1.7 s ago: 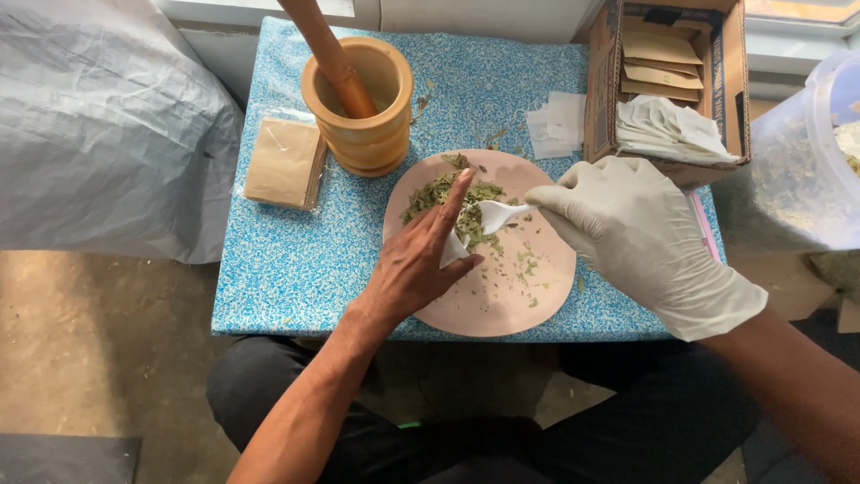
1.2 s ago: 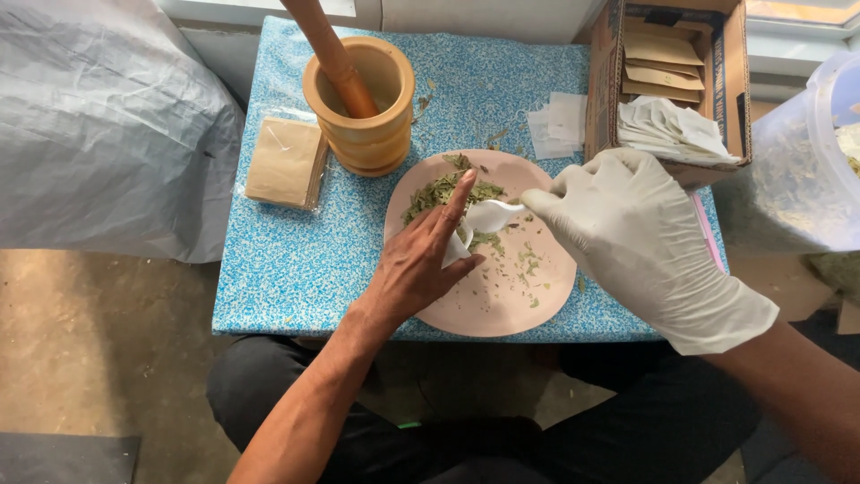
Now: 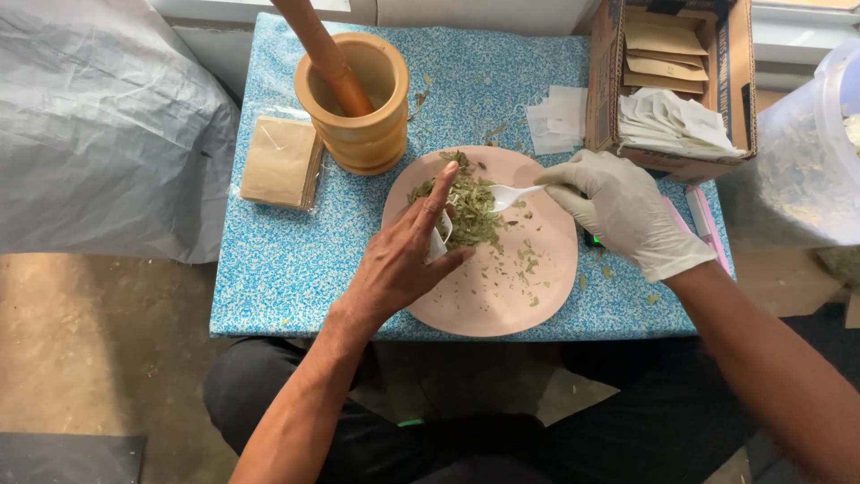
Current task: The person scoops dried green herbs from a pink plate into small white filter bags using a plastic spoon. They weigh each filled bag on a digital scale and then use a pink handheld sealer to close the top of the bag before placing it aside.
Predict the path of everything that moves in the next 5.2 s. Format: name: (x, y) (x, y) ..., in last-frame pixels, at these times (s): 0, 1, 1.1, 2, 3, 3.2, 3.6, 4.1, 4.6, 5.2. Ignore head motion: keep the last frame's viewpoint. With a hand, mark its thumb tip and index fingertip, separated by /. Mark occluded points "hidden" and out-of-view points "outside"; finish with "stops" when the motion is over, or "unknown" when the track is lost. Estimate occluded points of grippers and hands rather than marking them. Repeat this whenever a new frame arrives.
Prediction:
white plastic spoon: (519, 192) (491, 219) (486, 222) (497, 257) stops
white filter bag: (438, 237) (445, 249) (444, 249) (425, 237) (493, 204) (498, 204) (505, 219) (491, 213) (501, 222) (510, 218)
left hand: (467, 254)/(447, 164) (468, 265)/(456, 179) (467, 265)/(457, 180) (456, 252)/(437, 159) (453, 198)/(437, 139) (484, 224)/(485, 203) (483, 222)/(490, 218) (472, 211)/(481, 210) (479, 225)/(488, 210) (495, 233)/(483, 206)
right hand: (552, 192)/(542, 183) (575, 179)/(551, 212) (538, 183)/(504, 199) (527, 256)/(525, 244) (516, 215)/(513, 208) (521, 217)/(519, 207) (525, 214)/(532, 200) (551, 198)/(544, 178) (528, 216)/(524, 208) (502, 227)/(512, 228)

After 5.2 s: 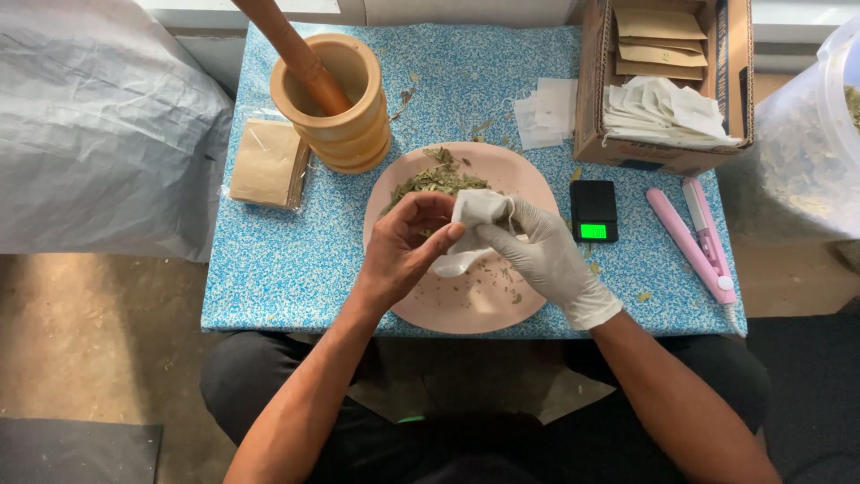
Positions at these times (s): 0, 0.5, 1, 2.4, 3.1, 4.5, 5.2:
white filter bag: (480, 212) (456, 204) (457, 209) (453, 210) (531, 178) (596, 206) (596, 206)
left hand: (462, 228)/(453, 201) (456, 225)/(446, 213) (436, 213)/(443, 200) (455, 221)/(443, 214) (432, 209)/(413, 181) (380, 223)/(367, 194) (368, 224)/(360, 190)
right hand: (472, 221)/(483, 223) (453, 237)/(467, 196) (470, 232)/(474, 209) (453, 235)/(472, 196) (553, 193)/(548, 180) (669, 157)/(655, 146) (630, 197)/(628, 184)

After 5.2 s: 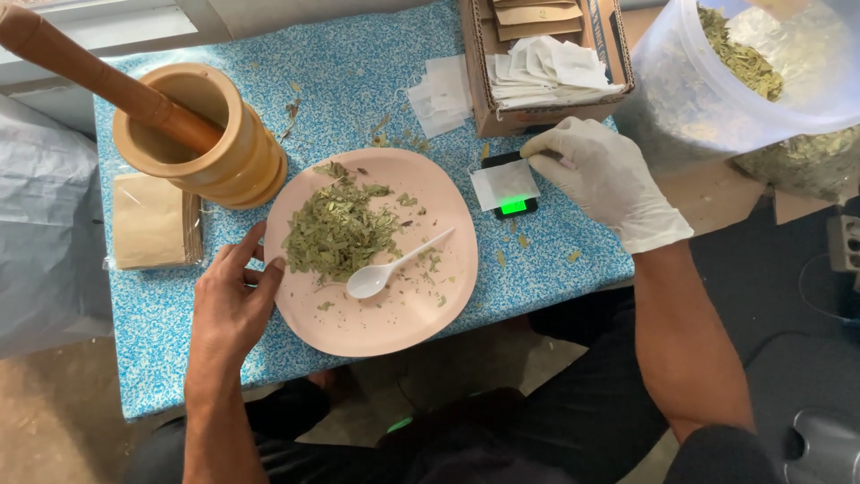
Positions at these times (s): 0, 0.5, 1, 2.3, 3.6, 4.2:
white plastic spoon: (392, 266) (392, 266) (392, 266) (397, 244) (396, 228) (397, 222)
white filter bag: (504, 184) (495, 185) (491, 162) (325, 241) stops
left hand: (278, 260)/(261, 225) (234, 228)/(245, 239) (235, 228)/(244, 235) (319, 252)/(306, 208) (307, 251)/(295, 195) (323, 250)/(312, 212)
right hand: (534, 166)/(529, 154) (509, 190)/(509, 173) (504, 168)/(509, 162) (441, 227)/(436, 221) (426, 223)/(418, 207) (418, 227)/(414, 213)

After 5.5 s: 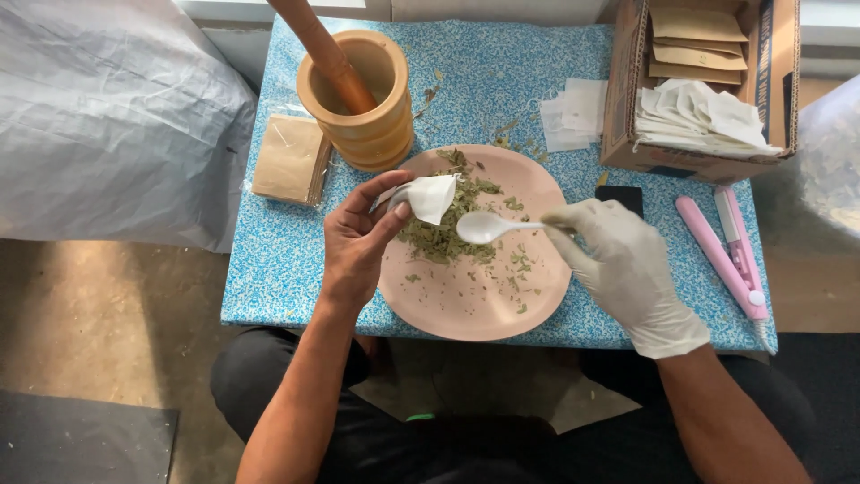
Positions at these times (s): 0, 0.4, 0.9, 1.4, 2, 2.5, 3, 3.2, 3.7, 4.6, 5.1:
white plastic spoon: (504, 225) (480, 260) (490, 259) (500, 259) stops
white filter bag: (427, 198) (416, 185) (485, 211) (628, 191) (629, 208) stops
left hand: (407, 209)/(399, 174) (410, 203)/(427, 182) (471, 242)/(490, 211) (358, 195)/(361, 155) (322, 186)/(328, 168) (364, 196)/(374, 180) stops
right hand: (553, 234)/(547, 222) (505, 259)/(502, 226) (491, 227)/(503, 213) (649, 205)/(651, 197) (705, 186)/(717, 174) (718, 177)/(720, 168) (704, 187)/(705, 176) (704, 188)/(705, 177) (703, 188)/(694, 177) (677, 205)/(665, 199) (631, 223)/(640, 210)

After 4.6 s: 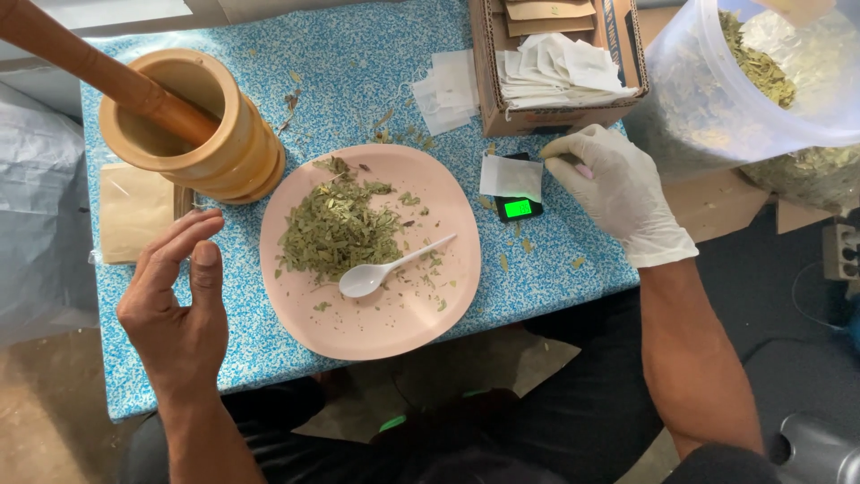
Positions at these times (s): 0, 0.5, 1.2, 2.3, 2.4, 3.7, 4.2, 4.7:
white filter bag: (511, 177) (507, 177) (481, 192) (391, 260) (394, 257) (352, 263) (343, 271) (342, 267)
pink handheld sealer: (586, 171) (586, 171) (586, 171) (586, 171) (586, 171) (458, 257) (329, 270) (326, 258)
left hand: (210, 243)/(219, 223) (215, 243)/(222, 225) (313, 263)/(323, 237) (404, 282)/(395, 248) (401, 280)/(396, 260) (374, 283)/(314, 198) (369, 280)/(310, 197) (368, 275)/(315, 196)
right hand: (555, 162)/(544, 159) (521, 189)/(526, 173) (487, 197)/(486, 191) (406, 250)/(401, 242) (412, 249)/(412, 248) (486, 272)/(464, 208) (391, 267)/(377, 218) (386, 262)/(372, 220)

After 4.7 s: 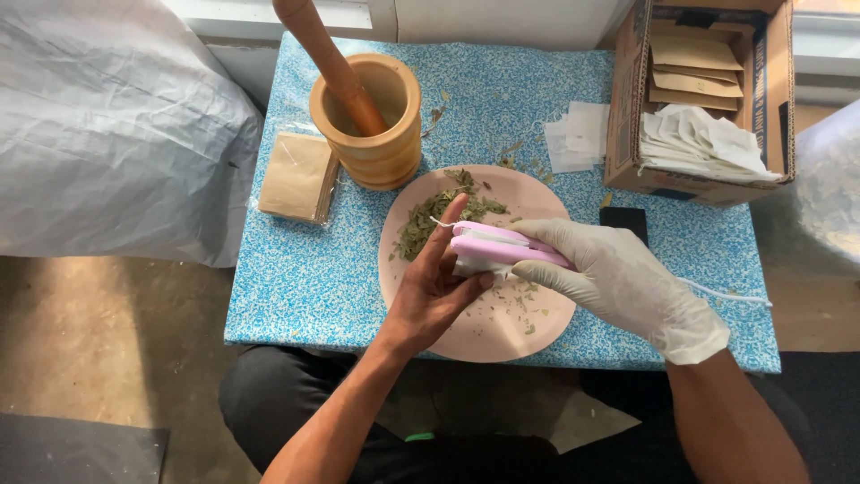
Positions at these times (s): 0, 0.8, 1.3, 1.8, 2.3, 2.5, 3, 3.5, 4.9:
pink handheld sealer: (513, 247) (512, 246) (506, 250) (502, 245) (498, 240) (497, 241) (499, 242) (499, 241) (506, 234)
left hand: (490, 279)/(461, 199) (487, 274)/(471, 205) (463, 257)/(475, 231) (462, 255)/(473, 226) (458, 250)/(470, 220) (459, 249)/(470, 220) (459, 249)/(467, 218) (465, 249)/(466, 211) (468, 254)/(473, 235)
right hand: (517, 271)/(506, 232) (516, 269)/(502, 225) (518, 270)/(504, 225) (514, 264)/(501, 222) (508, 252)/(499, 215) stops

